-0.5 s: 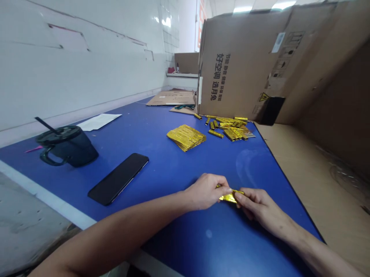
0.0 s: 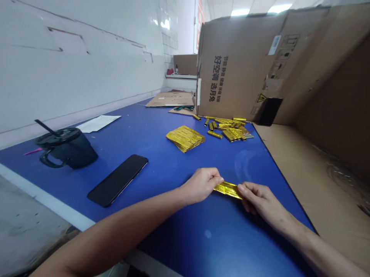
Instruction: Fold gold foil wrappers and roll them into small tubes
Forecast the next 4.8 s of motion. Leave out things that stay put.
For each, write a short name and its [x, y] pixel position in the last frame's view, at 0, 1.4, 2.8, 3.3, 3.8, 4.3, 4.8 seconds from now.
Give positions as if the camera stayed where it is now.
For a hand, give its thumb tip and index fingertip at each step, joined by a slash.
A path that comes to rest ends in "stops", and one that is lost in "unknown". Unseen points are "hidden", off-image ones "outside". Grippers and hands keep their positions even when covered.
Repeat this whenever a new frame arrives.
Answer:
gold foil wrapper: [228, 189] [231, 182] [232, 178] [231, 181] [234, 177] [231, 182] [228, 182]
left hand: [223, 180]/[220, 187] [225, 179]/[223, 179] [223, 180]/[223, 172] [225, 179]/[222, 174] [227, 184]/[225, 181] [220, 186]/[220, 186] [218, 186]/[218, 187]
right hand: [236, 187]/[243, 203] [238, 185]/[241, 199] [239, 183]/[246, 194] [238, 185]/[245, 196] [241, 180]/[248, 194] [238, 184]/[245, 196] [239, 193]/[237, 193]

